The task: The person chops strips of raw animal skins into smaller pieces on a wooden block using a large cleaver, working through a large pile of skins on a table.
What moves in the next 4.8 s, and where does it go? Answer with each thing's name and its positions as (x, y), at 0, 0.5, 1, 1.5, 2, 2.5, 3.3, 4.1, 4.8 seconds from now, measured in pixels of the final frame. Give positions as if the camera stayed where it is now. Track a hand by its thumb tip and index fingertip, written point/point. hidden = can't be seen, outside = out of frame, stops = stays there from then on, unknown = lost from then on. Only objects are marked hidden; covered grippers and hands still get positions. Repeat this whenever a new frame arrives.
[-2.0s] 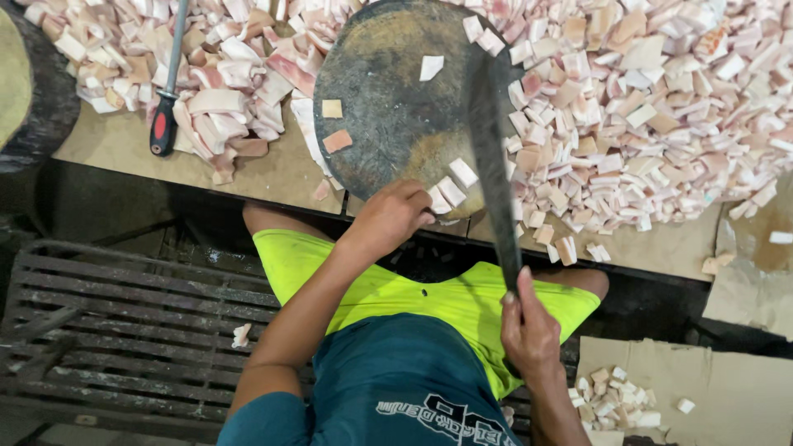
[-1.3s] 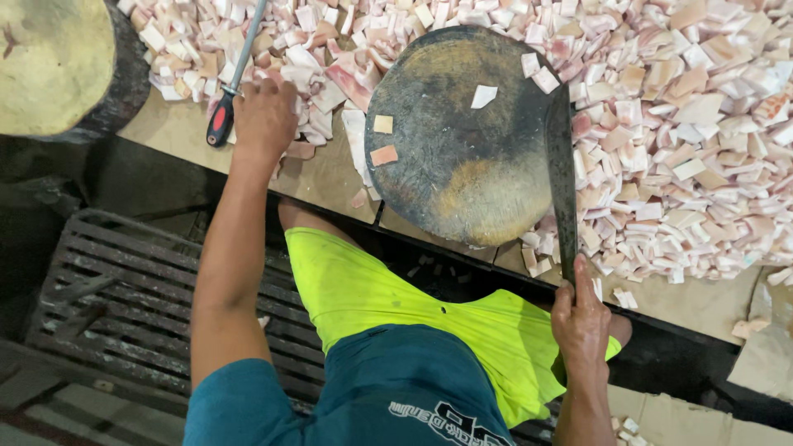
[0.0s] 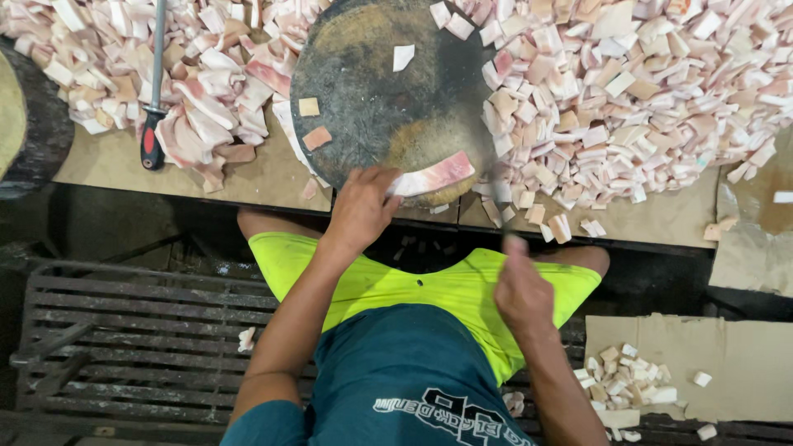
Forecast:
large steel cleaver: (498, 186) (473, 182) (444, 187) (435, 186) (428, 185) (418, 196) (467, 168) (524, 186) (462, 184)
long pink and white skin strip: (429, 177) (424, 181) (417, 183) (411, 184) (408, 181) (400, 188) hidden hidden hidden
pink-streaked skin strip: hidden hidden hidden hidden hidden hidden hidden (389, 143) (436, 183)
left hand: (397, 200)/(398, 174) (404, 201)/(404, 182) (407, 200)/(405, 183) (410, 200)/(403, 189) (399, 207)/(397, 191) (397, 208)/(393, 195) (207, 109)/(174, 100) (367, 165)/(370, 140) (419, 204)/(425, 181)
right hand: (508, 264)/(517, 237) (499, 260)/(503, 234) (484, 269)/(483, 234) (475, 270)/(471, 236) (470, 276)/(467, 242) (468, 283)/(462, 247) (497, 245)/(495, 211) (517, 279)/(536, 246) (495, 276)/(495, 240)

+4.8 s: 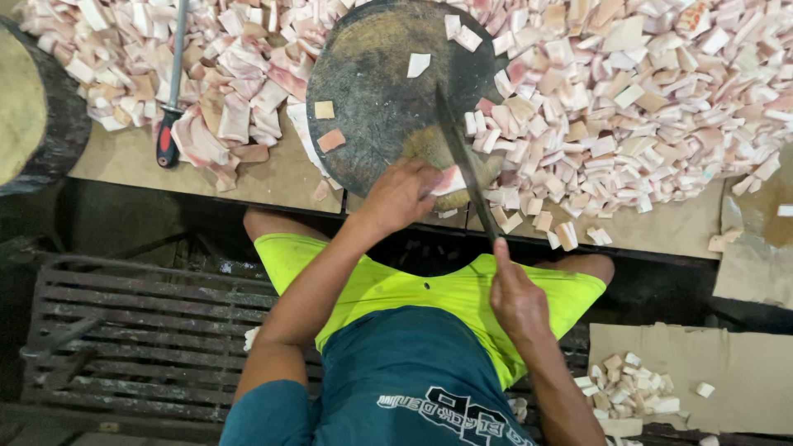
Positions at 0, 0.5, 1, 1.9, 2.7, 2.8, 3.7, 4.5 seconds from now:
large steel cleaver: (471, 183) (465, 184) (450, 191) (464, 190) (458, 172) (458, 166) (503, 197) (548, 160)
pink-streaked skin strip: (446, 182) (434, 187) (423, 192) (423, 186) hidden hidden hidden hidden
wide pink skin strip: (289, 82) (289, 82) (289, 82) (289, 82) (289, 82) (281, 90) (444, 185) (435, 189)
left hand: (429, 202)/(435, 180) (415, 212)/(415, 187) (414, 208)/(410, 196) (413, 210)/(404, 189) (253, 116)/(255, 82) (257, 104)/(260, 81) (417, 210)/(428, 175) (424, 216)/(420, 193)
right hand: (502, 274)/(502, 238) (497, 273)/(498, 238) (488, 276)/(490, 240) (486, 282)/(491, 257) (496, 256)/(495, 227) (500, 249)/(497, 218) (509, 282)/(528, 249) (535, 278)/(554, 254)

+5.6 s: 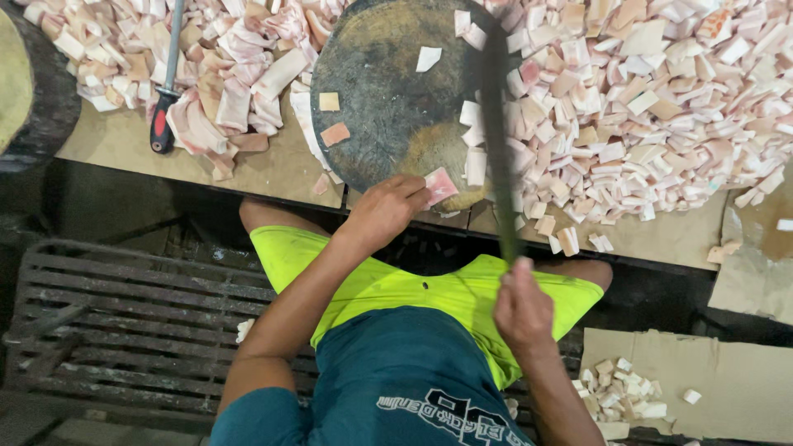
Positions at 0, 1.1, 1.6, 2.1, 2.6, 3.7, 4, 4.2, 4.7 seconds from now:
large steel cleaver: (501, 173) (439, 220) (628, 56) (511, 137) (535, 169) (502, 180) (481, 186) (492, 179) (485, 177)
pale rectangular skin strip: (280, 74) (280, 74) (280, 74) (271, 67) (289, 54) (444, 185) (449, 186) (445, 186) (441, 182)
left hand: (421, 208)/(423, 198) (372, 183)/(362, 176) (304, 165)/(295, 148) (268, 92)/(262, 71) (270, 78)/(278, 71) (422, 211)/(422, 191) (428, 212)/(423, 202) (427, 211)/(423, 203) (433, 209)/(427, 204)
right hand: (504, 272)/(518, 247) (504, 299)/(496, 267) (642, 144)/(652, 114) (516, 220)/(528, 184) (522, 254)/(544, 220) (519, 279)/(531, 248) (503, 273)/(507, 242) (516, 276)/(525, 245) (512, 279)/(520, 248)

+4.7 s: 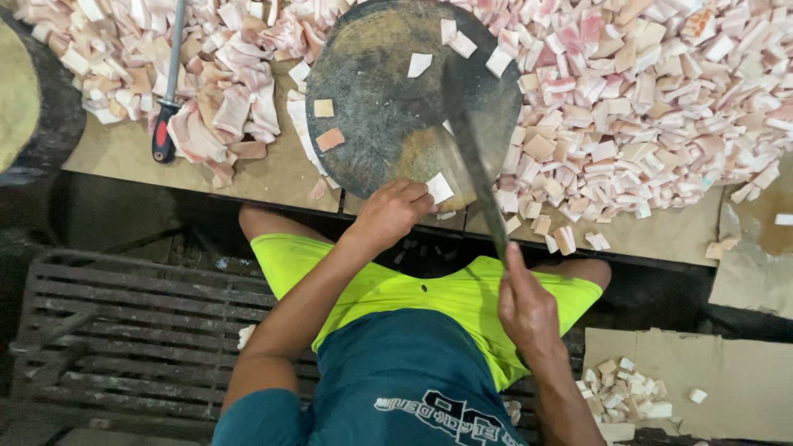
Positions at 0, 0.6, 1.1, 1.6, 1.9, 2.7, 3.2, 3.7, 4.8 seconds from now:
large steel cleaver: (481, 183) (491, 195) (549, 143) (545, 162) (538, 177) (612, 166) (586, 165) (565, 170) (589, 197)
curved whitish skin strip: hidden hidden hidden hidden (266, 90) (451, 193) (452, 190) (442, 196) (497, 160)
left hand: (431, 214)/(425, 209) (429, 216)/(425, 208) (263, 159)/(260, 132) (266, 117)/(247, 97) (249, 115)/(250, 85) (437, 212)/(434, 179) (444, 209)/(438, 187) (427, 222)/(425, 203) (494, 158)/(490, 156)
right hand: (509, 283)/(516, 252) (513, 296)/(522, 265) (561, 236)/(570, 206) (539, 252)/(555, 224) (522, 269)/(548, 236) (550, 298)/(587, 284) (544, 293)/(581, 275) (534, 293)/(544, 279) (559, 290)/(585, 261)

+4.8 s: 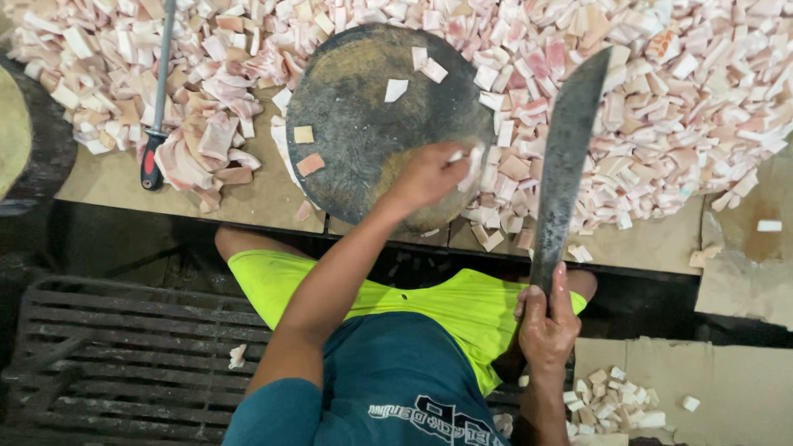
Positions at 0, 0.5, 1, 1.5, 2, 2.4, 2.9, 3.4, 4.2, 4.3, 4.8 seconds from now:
large steel cleaver: (558, 198) (447, 191) (429, 216) (420, 214) (531, 198) (569, 196) (463, 202) (478, 197) (457, 206) (448, 210) (437, 219)
curved whitish skin strip: (468, 167) (409, 210) (408, 213) (401, 211) hidden hidden hidden hidden hidden hidden hidden
broad pale pink skin strip: (217, 136) (217, 136) (217, 136) (217, 136) (217, 136) (217, 136) (186, 150) (234, 137) (421, 198) (415, 201) (413, 200)
left hand: (465, 166)/(462, 164) (396, 215)/(388, 204) (390, 213)/(389, 208) (388, 213)/(385, 208) (453, 211)/(439, 161) (529, 48)/outside (216, 164)/(193, 151) (251, 149)/(242, 126) (391, 209)/(402, 201) stops
right hand: (535, 291)/(558, 260) (472, 287)/(478, 259) (471, 300)/(467, 263) (467, 309)/(462, 270) (519, 289)/(542, 256) (530, 292)/(560, 265) (464, 267)/(465, 242) (473, 263)/(490, 233) (488, 299)/(491, 264) (484, 300)/(482, 264) (479, 314)/(475, 276)

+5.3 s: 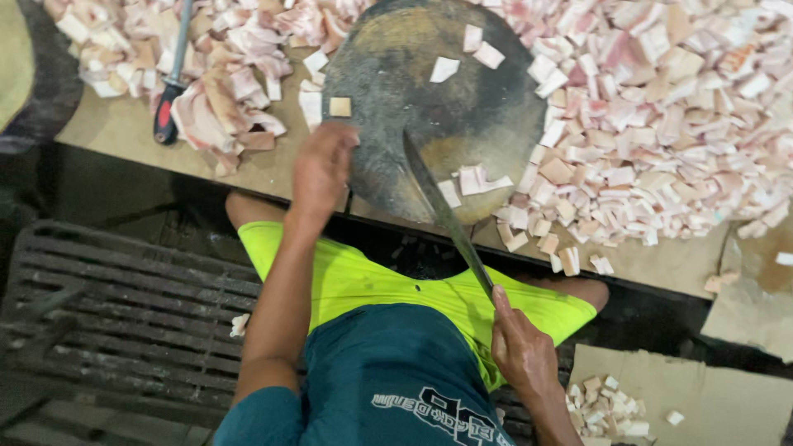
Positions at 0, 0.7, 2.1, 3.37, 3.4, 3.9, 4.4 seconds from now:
large steel cleaver: (449, 223) (518, 185) (574, 202) (464, 210) (466, 210) (462, 216) (471, 212)
long white skin strip: (311, 111) (317, 133) (474, 199) (455, 195) (448, 202) (439, 213) hidden
left hand: (347, 143)/(350, 139) (322, 115)/(311, 114) (446, 216)/(444, 203) (437, 219)/(428, 212) (436, 219)/(428, 212) (434, 225)/(428, 215) (248, 134)/(214, 112)
right hand: (499, 324)/(499, 288) (520, 270)/(532, 239) (554, 307)/(583, 288) (499, 305)/(500, 266) (502, 304)/(503, 266) (501, 311)/(503, 274) (511, 303)/(511, 270)

